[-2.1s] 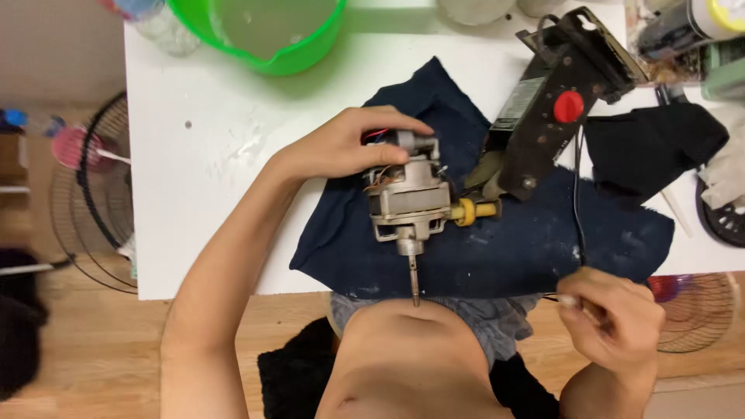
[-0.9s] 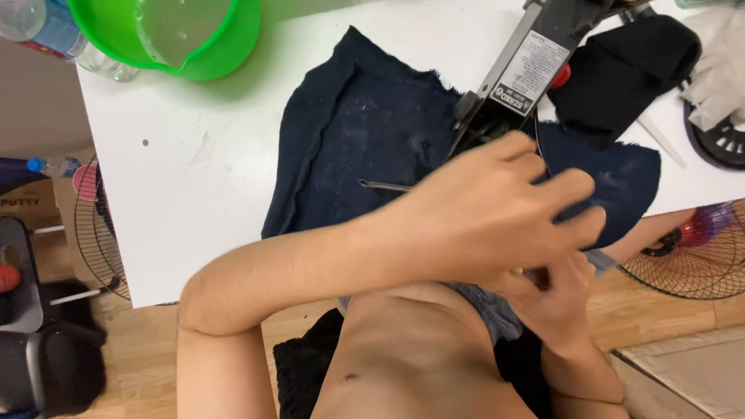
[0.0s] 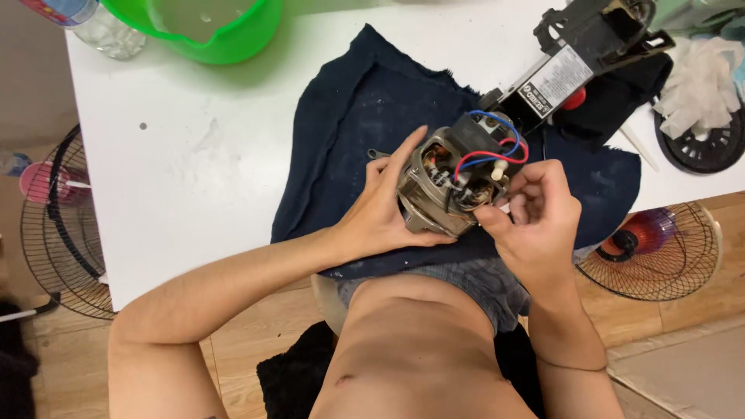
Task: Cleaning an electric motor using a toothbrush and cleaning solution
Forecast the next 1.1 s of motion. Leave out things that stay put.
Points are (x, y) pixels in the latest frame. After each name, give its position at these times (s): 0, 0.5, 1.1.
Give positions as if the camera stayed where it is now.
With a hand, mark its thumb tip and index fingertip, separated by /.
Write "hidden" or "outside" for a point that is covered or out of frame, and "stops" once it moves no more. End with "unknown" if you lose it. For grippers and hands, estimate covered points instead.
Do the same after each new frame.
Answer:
white toothbrush: (506, 209) (503, 287) (495, 277)
right hand: (478, 204)/(513, 189) (512, 339)/(505, 310) (520, 344)/(505, 302)

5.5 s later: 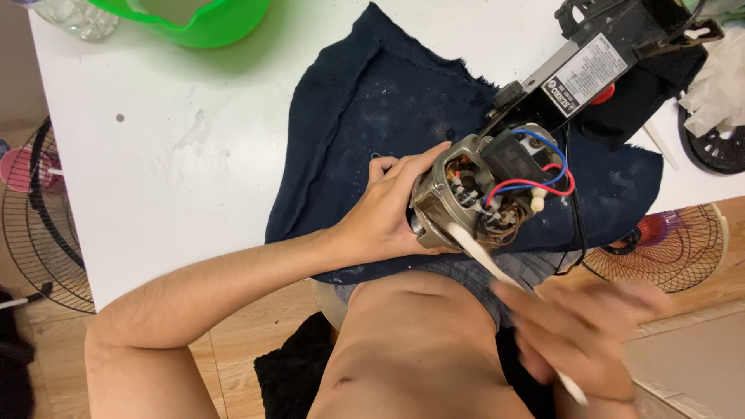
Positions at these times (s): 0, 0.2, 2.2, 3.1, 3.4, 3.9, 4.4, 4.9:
white toothbrush: (512, 293) (491, 285) (460, 246) (521, 301) (480, 272) (522, 304) (463, 269) (451, 257)
right hand: (555, 344)/(540, 334) (508, 328)/(507, 309) (481, 313)/(487, 298) (516, 345)/(526, 333) (539, 306)/(538, 306) (541, 366)/(539, 347) (475, 325)/(489, 312) (467, 320)/(472, 294)

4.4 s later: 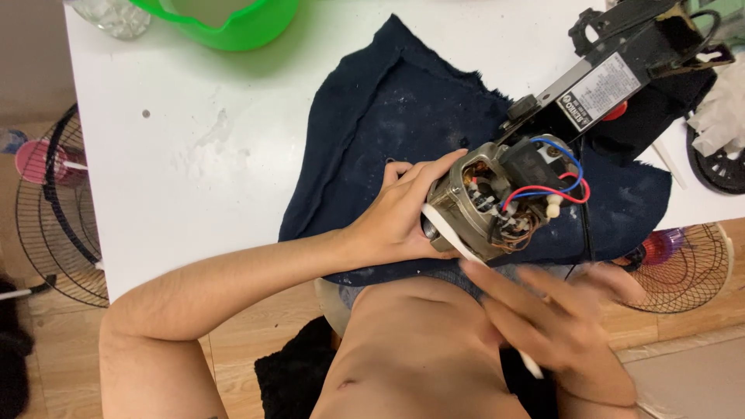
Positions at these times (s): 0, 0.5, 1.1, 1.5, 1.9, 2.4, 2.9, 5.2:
white toothbrush: (480, 274) (467, 262) (488, 286) (477, 271) (471, 258) (472, 260) (504, 297) outside
right hand: (491, 328)/(504, 316) (482, 323)/(486, 298) (502, 353)/(498, 317) (490, 319)/(498, 314) (492, 306)/(489, 298) (484, 297)/(486, 299) (520, 342)/(519, 331) outside

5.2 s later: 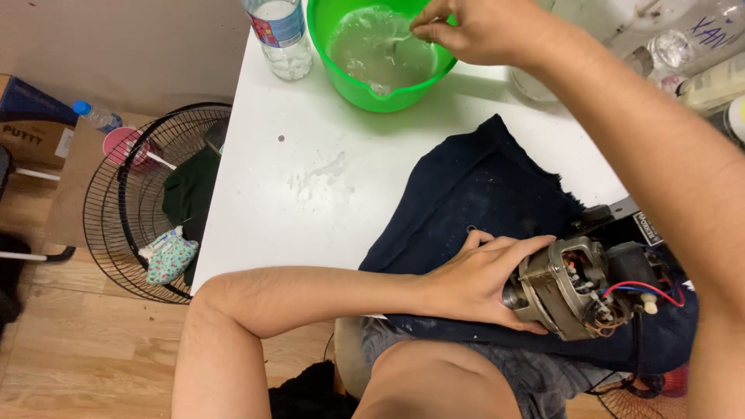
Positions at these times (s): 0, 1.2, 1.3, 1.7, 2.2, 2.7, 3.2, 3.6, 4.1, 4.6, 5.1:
electric fan motor with black mounting bracket: (584, 284) (584, 286) (582, 288) (578, 287) (573, 288) (568, 281) (571, 286) (572, 286) (569, 282) stops
white toothbrush: (419, 31) hidden hidden (572, 357) (559, 352) (541, 317) (561, 360) (567, 371) (553, 330) (564, 341) (582, 387)
left hand: (540, 334)/(554, 239) (539, 336)/(551, 236) (539, 337)/(550, 238) (537, 337)/(548, 237) (530, 333)/(545, 239) (525, 320)/(542, 238) (529, 331)/(546, 239) (530, 330)/(546, 240) stops

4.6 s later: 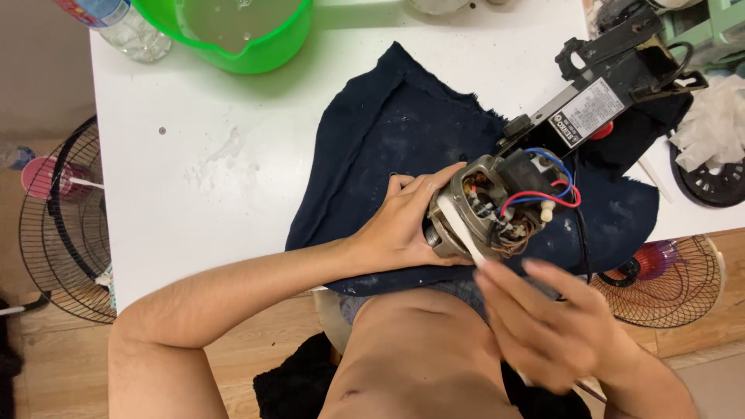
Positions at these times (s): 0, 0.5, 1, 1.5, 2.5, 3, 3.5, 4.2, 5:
white toothbrush: (483, 269) (518, 306) (513, 306) (486, 271) (533, 307) (510, 311) (540, 319) (514, 292) (510, 293)
right hand: (493, 333)/(487, 313) (526, 395)/(526, 342) (516, 392)/(525, 352) (486, 337)/(499, 324) (537, 393)/(529, 350) (535, 391)/(548, 366) (548, 411)/(535, 381) (516, 363)/(531, 343) (497, 363)/(516, 347)

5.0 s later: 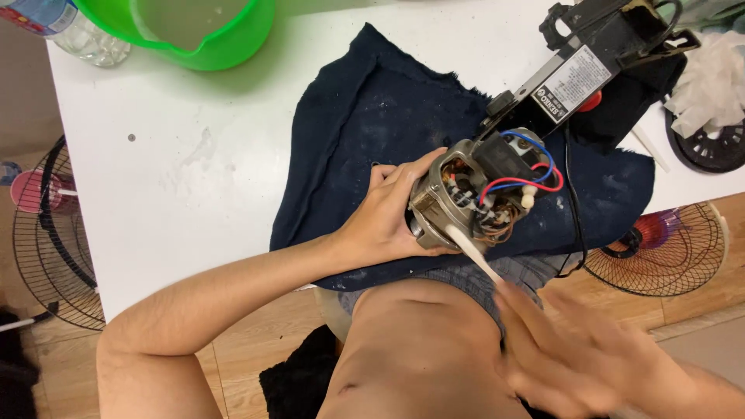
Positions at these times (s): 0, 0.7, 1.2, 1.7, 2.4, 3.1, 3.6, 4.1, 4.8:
white toothbrush: (498, 282) (467, 246) (473, 264) (485, 272) (497, 314) (474, 263) (452, 259) (449, 259) (433, 256)
right hand: (486, 355)/(506, 337) (463, 337)/(480, 310) (473, 350)/(489, 325) (463, 357)/(489, 325) (510, 369)/(509, 334) (465, 342)/(472, 306) (462, 344)/(471, 300) (456, 328)/(462, 294) (447, 336)/(459, 299)

